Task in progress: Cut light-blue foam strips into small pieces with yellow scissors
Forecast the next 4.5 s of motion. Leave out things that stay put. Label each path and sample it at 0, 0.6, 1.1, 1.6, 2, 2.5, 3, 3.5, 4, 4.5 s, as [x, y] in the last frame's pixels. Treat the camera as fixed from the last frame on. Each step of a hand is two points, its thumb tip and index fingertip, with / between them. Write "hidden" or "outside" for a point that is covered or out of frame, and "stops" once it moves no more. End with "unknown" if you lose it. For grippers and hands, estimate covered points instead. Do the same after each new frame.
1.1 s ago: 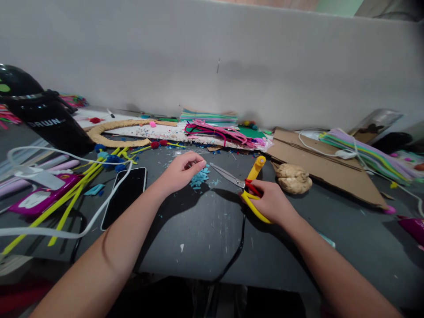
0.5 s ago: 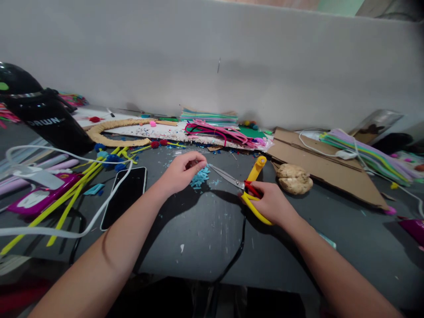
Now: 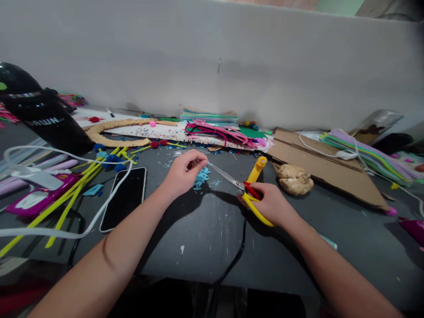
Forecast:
left hand: [208, 163]/[207, 165] [208, 160]/[207, 164] [208, 159]/[207, 162] [209, 159]/[208, 164] [209, 160]/[206, 170] [211, 162]/[207, 170] [209, 160]/[206, 171] stops

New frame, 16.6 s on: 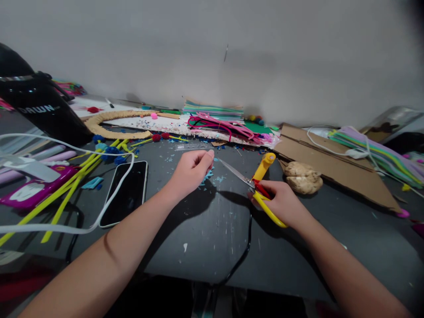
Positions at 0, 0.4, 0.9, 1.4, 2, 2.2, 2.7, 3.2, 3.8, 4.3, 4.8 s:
yellow and red handled scissors: [252, 185] [252, 184] [252, 184] [253, 182] [255, 180] [253, 183] [252, 183] [247, 185] [245, 186] [245, 183] [244, 176]
left hand: [216, 152]/[208, 171] [216, 153]/[209, 172] [217, 154]/[209, 171] [218, 153]/[211, 171] [214, 156]/[205, 171] [210, 159]/[201, 172] [198, 152]/[189, 160] [167, 152]/[163, 152] [166, 152]/[159, 164] [166, 177]/[168, 185] [167, 179]/[169, 181]

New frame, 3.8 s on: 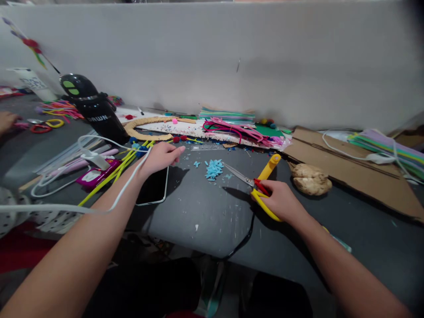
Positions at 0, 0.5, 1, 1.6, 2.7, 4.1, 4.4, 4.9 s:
yellow and red handled scissors: [251, 183] [251, 180] [250, 174] [249, 179] [242, 176] stops
short light-blue foam strip: [197, 163] [197, 163] [197, 163] hidden [203, 146] [207, 149] stops
left hand: [184, 150]/[178, 160] [185, 170]/[185, 176] [185, 172]/[186, 174] [197, 164]/[198, 165] [201, 143]/[200, 154] [202, 144]/[207, 152] [207, 151]/[206, 154] [207, 150]/[207, 154]
right hand: [255, 194]/[263, 198] [255, 192]/[257, 192] [253, 190]/[253, 184] [252, 192]/[251, 184] [237, 188]/[247, 185] stops

